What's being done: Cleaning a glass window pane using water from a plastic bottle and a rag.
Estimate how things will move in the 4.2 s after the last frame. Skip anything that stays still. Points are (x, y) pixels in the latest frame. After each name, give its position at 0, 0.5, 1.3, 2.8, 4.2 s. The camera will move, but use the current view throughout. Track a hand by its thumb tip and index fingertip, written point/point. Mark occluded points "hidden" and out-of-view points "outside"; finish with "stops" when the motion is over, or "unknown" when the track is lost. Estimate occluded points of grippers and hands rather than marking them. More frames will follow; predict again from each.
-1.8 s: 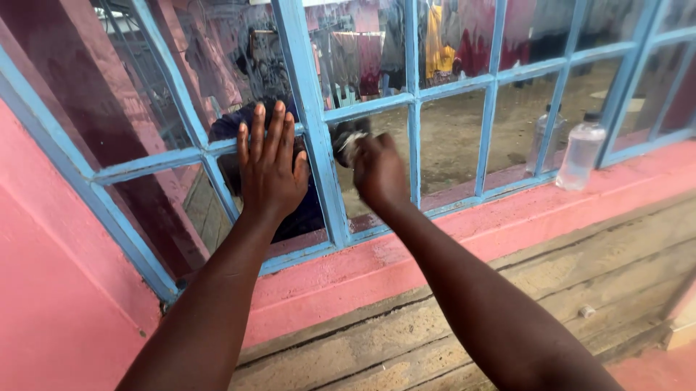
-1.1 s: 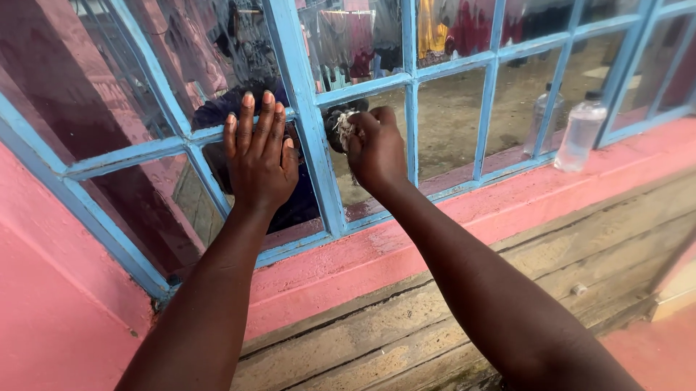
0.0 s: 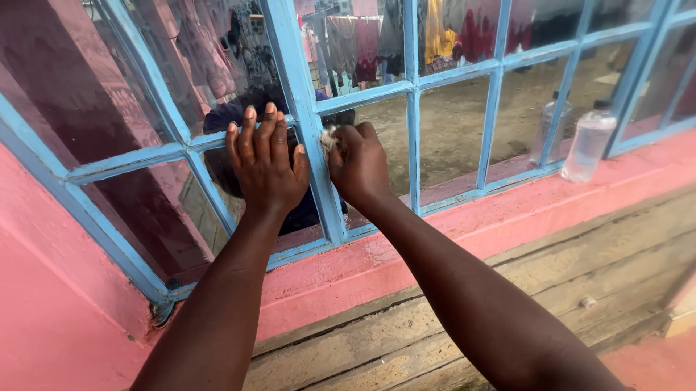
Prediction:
crumpled off-white rag: (331, 141) (382, 108) (374, 149) (352, 132) (358, 187)
right hand: (336, 150)/(336, 134) (387, 117)/(389, 102) (381, 159)/(383, 150) (355, 139)/(363, 125) (366, 195)/(369, 184)

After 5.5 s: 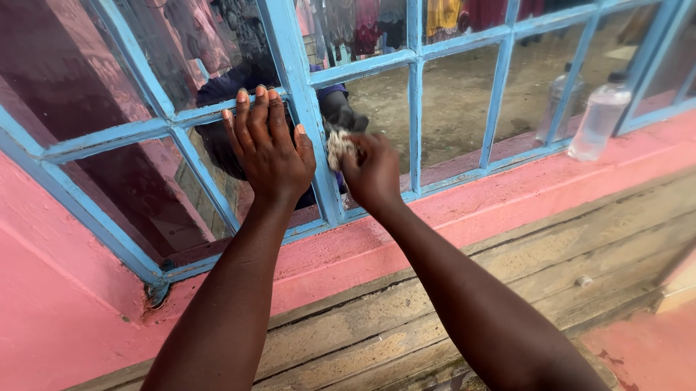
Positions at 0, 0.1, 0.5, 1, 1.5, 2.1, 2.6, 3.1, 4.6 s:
crumpled off-white rag: (340, 147) (338, 145) (356, 180) (354, 199) (370, 192) (384, 180) (418, 167) (427, 167) (432, 161)
left hand: (297, 123)/(271, 90) (298, 125)/(269, 90) (298, 124)/(270, 91) (299, 122)/(271, 89) (297, 123)/(269, 91) (302, 125)/(277, 91) (422, 185)/(421, 141) (422, 178)/(427, 157) (431, 167)/(431, 145)
right hand: (346, 156)/(348, 142) (341, 152)/(346, 138) (361, 188)/(362, 178) (361, 203)/(358, 194) (378, 197)/(379, 187) (392, 183)/(391, 173) (423, 171)/(423, 162) (435, 172)/(426, 159) (447, 171)/(442, 156)

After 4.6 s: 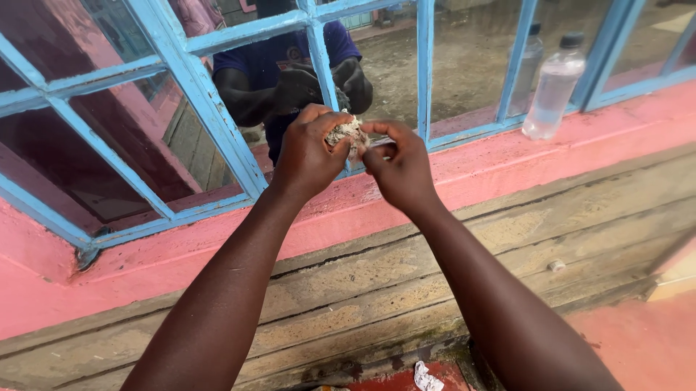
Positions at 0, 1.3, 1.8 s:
crumpled off-white rag: (349, 135) (348, 130) (336, 107)
left hand: (351, 142)/(350, 117) (349, 132)/(344, 110) (335, 113)/(330, 89)
right hand: (361, 148)/(361, 130) (472, 246)/(471, 237) (504, 177)/(504, 173)

